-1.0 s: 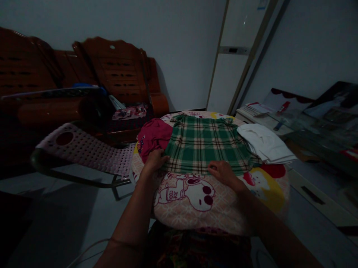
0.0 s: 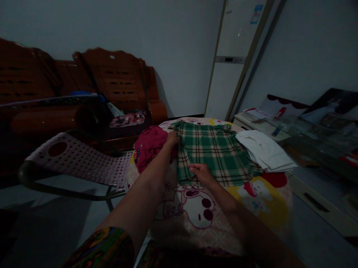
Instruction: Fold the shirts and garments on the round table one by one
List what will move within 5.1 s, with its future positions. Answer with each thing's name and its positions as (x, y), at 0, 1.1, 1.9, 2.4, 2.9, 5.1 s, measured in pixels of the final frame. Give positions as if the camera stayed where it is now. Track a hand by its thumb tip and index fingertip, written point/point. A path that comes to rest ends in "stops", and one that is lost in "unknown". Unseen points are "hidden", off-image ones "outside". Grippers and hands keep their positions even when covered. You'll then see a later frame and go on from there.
right hand: (188, 168)/(185, 167) (205, 178)/(197, 170) (204, 178)/(200, 166) (203, 179)/(200, 166) (203, 179)/(200, 167) (182, 182)/(175, 181)

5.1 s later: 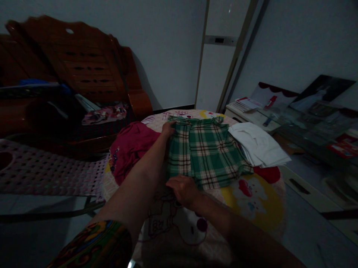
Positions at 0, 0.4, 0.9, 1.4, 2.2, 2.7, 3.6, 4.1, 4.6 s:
left hand: (174, 131)/(177, 122) (168, 133)/(170, 124) (196, 147)/(197, 142) stops
right hand: (171, 188)/(164, 188) (169, 192)/(163, 191) (250, 165)/(242, 160) (246, 173)/(244, 171) (246, 172)/(241, 169) (247, 171)/(242, 168) (256, 166)/(251, 163) (244, 172)/(245, 170) (259, 164)/(258, 161)

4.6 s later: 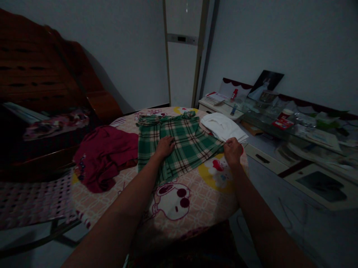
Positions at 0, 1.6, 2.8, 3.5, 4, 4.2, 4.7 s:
left hand: (173, 144)/(175, 139) (196, 160)/(200, 152) (197, 159)/(202, 156) (192, 158)/(197, 154) stops
right hand: (226, 145)/(225, 143) (224, 148)/(221, 145) (199, 126)/(197, 126) unknown

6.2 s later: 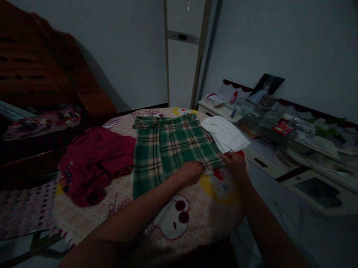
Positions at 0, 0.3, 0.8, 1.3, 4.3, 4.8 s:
left hand: (200, 173)/(201, 175) (197, 167)/(197, 170) (195, 168)/(199, 171) (199, 169)/(201, 171) (185, 168)/(191, 167) (187, 160)/(189, 161)
right hand: (224, 155)/(226, 158) (224, 155)/(225, 158) (225, 152)/(226, 156) (228, 149)/(228, 151) unknown

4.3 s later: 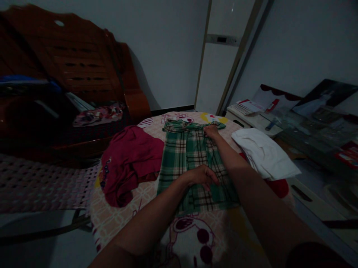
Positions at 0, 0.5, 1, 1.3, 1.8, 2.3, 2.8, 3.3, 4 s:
left hand: (211, 186)/(219, 186) (216, 178)/(217, 179) (206, 166)/(211, 166) (203, 169)/(208, 167) (203, 168)/(208, 167) (205, 167)/(208, 167) (202, 163)/(207, 163) (187, 143)/(189, 139) (194, 183)/(196, 183)

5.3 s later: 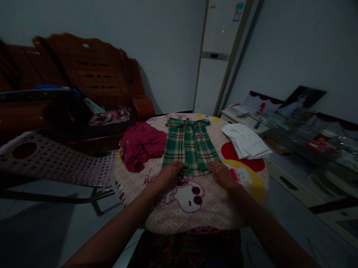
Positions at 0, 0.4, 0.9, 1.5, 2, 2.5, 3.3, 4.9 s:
green plaid shirt: (189, 146) (189, 137) (187, 134) (194, 143) (195, 155) (195, 168) (196, 171) (198, 171)
left hand: (176, 176)/(185, 170) (173, 140)/(180, 141) (177, 150)/(180, 149) (176, 160)/(185, 165) (184, 181)/(187, 183) (176, 128)/(178, 128) (177, 131)/(177, 131) (176, 133)/(177, 131)
right hand: (213, 171)/(204, 170) (211, 140)/(206, 140) (207, 147)/(203, 147) (218, 158)/(219, 161) (221, 173)/(221, 175) (216, 133)/(213, 133) (219, 128)/(218, 128) (207, 134)/(206, 134)

